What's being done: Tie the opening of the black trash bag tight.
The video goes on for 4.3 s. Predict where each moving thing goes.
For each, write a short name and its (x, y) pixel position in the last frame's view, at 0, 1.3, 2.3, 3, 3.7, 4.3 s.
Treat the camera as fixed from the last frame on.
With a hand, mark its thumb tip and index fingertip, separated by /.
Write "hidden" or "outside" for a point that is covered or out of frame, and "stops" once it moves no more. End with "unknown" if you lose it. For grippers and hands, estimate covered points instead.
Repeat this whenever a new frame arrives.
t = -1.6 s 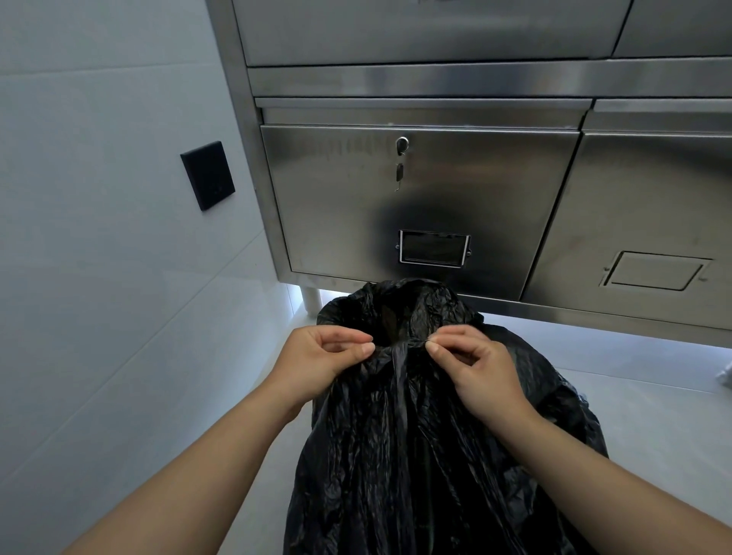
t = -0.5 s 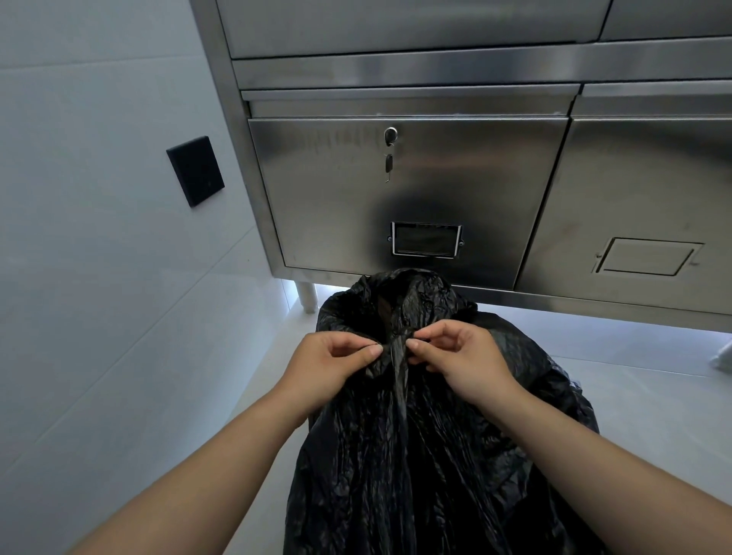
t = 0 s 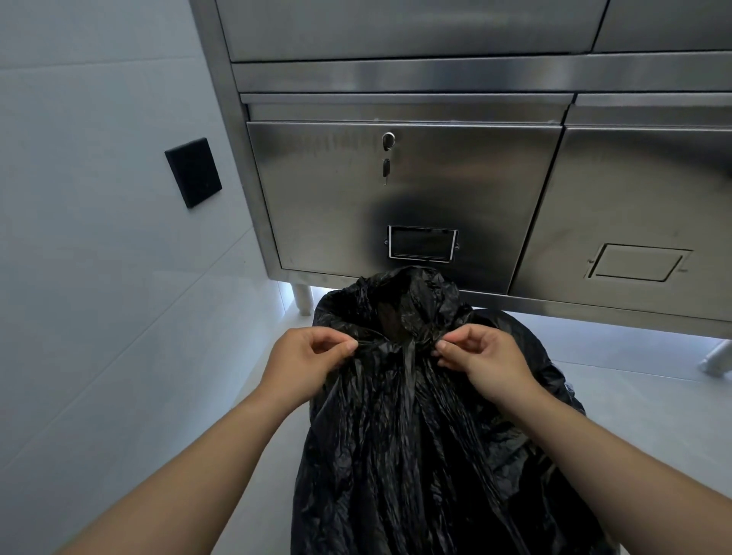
black trash bag: (426, 433) (440, 443) (439, 425) (431, 421) (428, 434) (424, 434)
left hand: (355, 341)/(358, 345) (404, 375)/(405, 374) (369, 336)/(367, 330) (357, 303)/(363, 320) (392, 346)/(382, 339) (352, 309)/(369, 347)
right hand: (436, 347)/(441, 347) (420, 376)/(427, 373) (424, 341)/(428, 340) (412, 314)/(413, 317) (423, 355)/(421, 351) (402, 372)/(405, 365)

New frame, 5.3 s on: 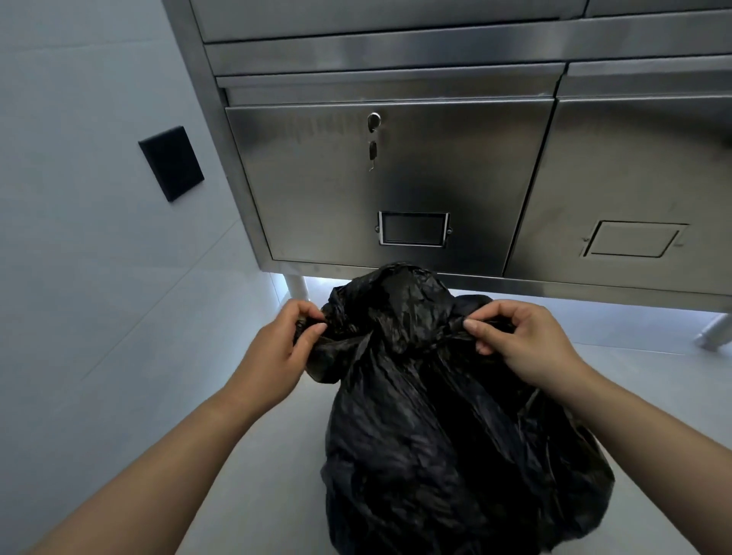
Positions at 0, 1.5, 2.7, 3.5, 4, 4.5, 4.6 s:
black trash bag: (446, 418) (449, 427) (441, 420) (447, 433) (464, 451) (442, 436) (443, 438)
left hand: (323, 324)/(327, 324) (399, 349)/(394, 327) (344, 343)/(341, 353) (346, 330)/(334, 337) (330, 321)/(321, 337) (377, 317)/(373, 331) (382, 314)/(377, 327)
right hand: (460, 325)/(466, 327) (428, 349)/(428, 348) (427, 335)/(429, 332) (448, 333)/(461, 335) (486, 346)/(490, 345) (440, 298)/(435, 307) (444, 287)/(439, 300)

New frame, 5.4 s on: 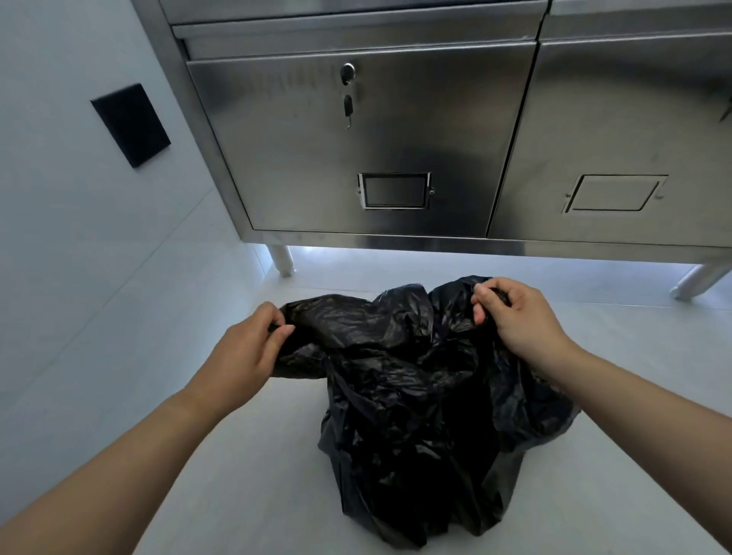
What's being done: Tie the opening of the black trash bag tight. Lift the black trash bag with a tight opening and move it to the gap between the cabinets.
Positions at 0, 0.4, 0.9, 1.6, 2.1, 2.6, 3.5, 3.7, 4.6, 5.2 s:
black trash bag: (429, 400) (425, 408) (412, 410) (405, 418) (391, 413) (400, 417) (440, 426) (437, 431) (412, 393) hidden
left hand: (288, 324)/(281, 335) (324, 282)/(329, 302) (331, 348)/(324, 317) (292, 381)/(303, 360) (268, 375)/(279, 361) (292, 381)/(275, 358) (354, 444)/(343, 398) (347, 461)/(333, 409) (298, 363)/(305, 344) unknown
right hand: (474, 280)/(471, 303) (438, 275)/(426, 300) (398, 307)/(388, 287) (372, 347)/(345, 338) (346, 354)/(342, 344) (341, 365)/(332, 346) (344, 450)/(339, 394) (340, 509)/(332, 415) (355, 411)/(349, 366) unknown

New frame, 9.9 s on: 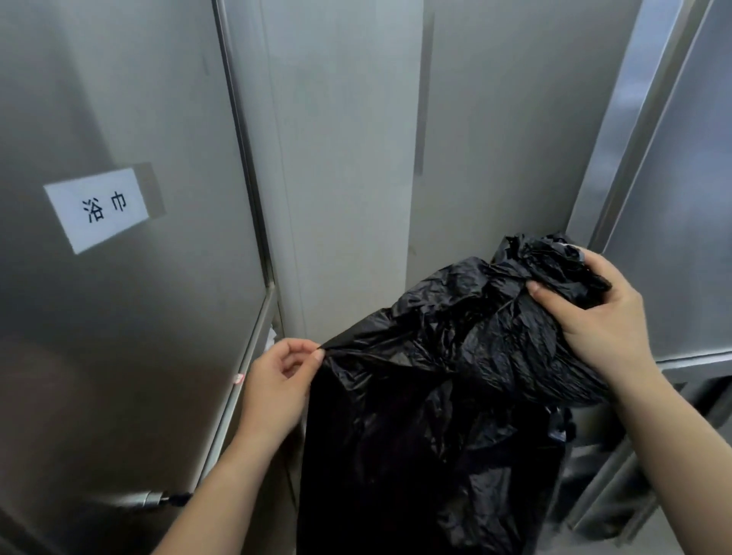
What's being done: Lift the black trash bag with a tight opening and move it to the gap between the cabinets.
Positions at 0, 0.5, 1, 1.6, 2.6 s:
black trash bag: (446, 412) (401, 307) (413, 209) (385, 236) (375, 308)
left hand: (320, 351)/(320, 354) (306, 216)/(299, 210) (345, 100)/(334, 95) (330, 181)/(331, 175) (344, 264)/(337, 257)
right hand: (527, 282)/(550, 250) (458, 179)/(479, 137) (427, 90)/(449, 53) (377, 164)/(387, 138) (375, 258)/(397, 234)

